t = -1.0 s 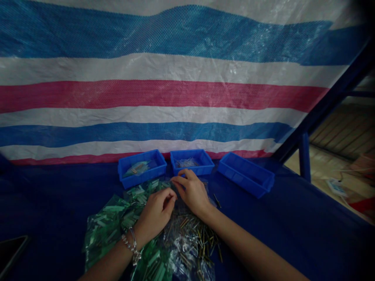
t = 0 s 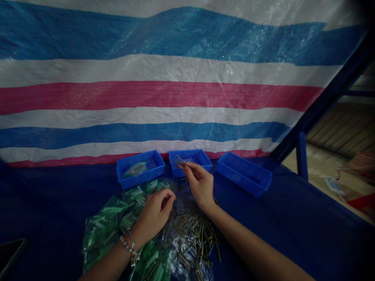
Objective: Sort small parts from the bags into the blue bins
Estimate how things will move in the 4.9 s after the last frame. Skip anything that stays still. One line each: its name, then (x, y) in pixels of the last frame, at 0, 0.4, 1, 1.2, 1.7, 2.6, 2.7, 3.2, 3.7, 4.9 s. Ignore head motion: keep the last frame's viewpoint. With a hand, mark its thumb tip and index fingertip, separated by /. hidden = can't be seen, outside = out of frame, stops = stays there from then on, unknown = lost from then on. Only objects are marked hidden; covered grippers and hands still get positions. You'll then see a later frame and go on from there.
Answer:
small clear bag of metal parts: hidden hidden hidden hidden hidden hidden hidden (184, 214) (182, 210) (181, 199)
right hand: (187, 169)/(184, 164) (186, 171)/(179, 162) (180, 179)/(176, 166) (181, 178)/(176, 170) (181, 178)/(175, 172) (175, 224)/(174, 207) (176, 221)/(175, 209) (177, 225)/(174, 208) (181, 212)/(176, 210) (184, 197)/(184, 202)

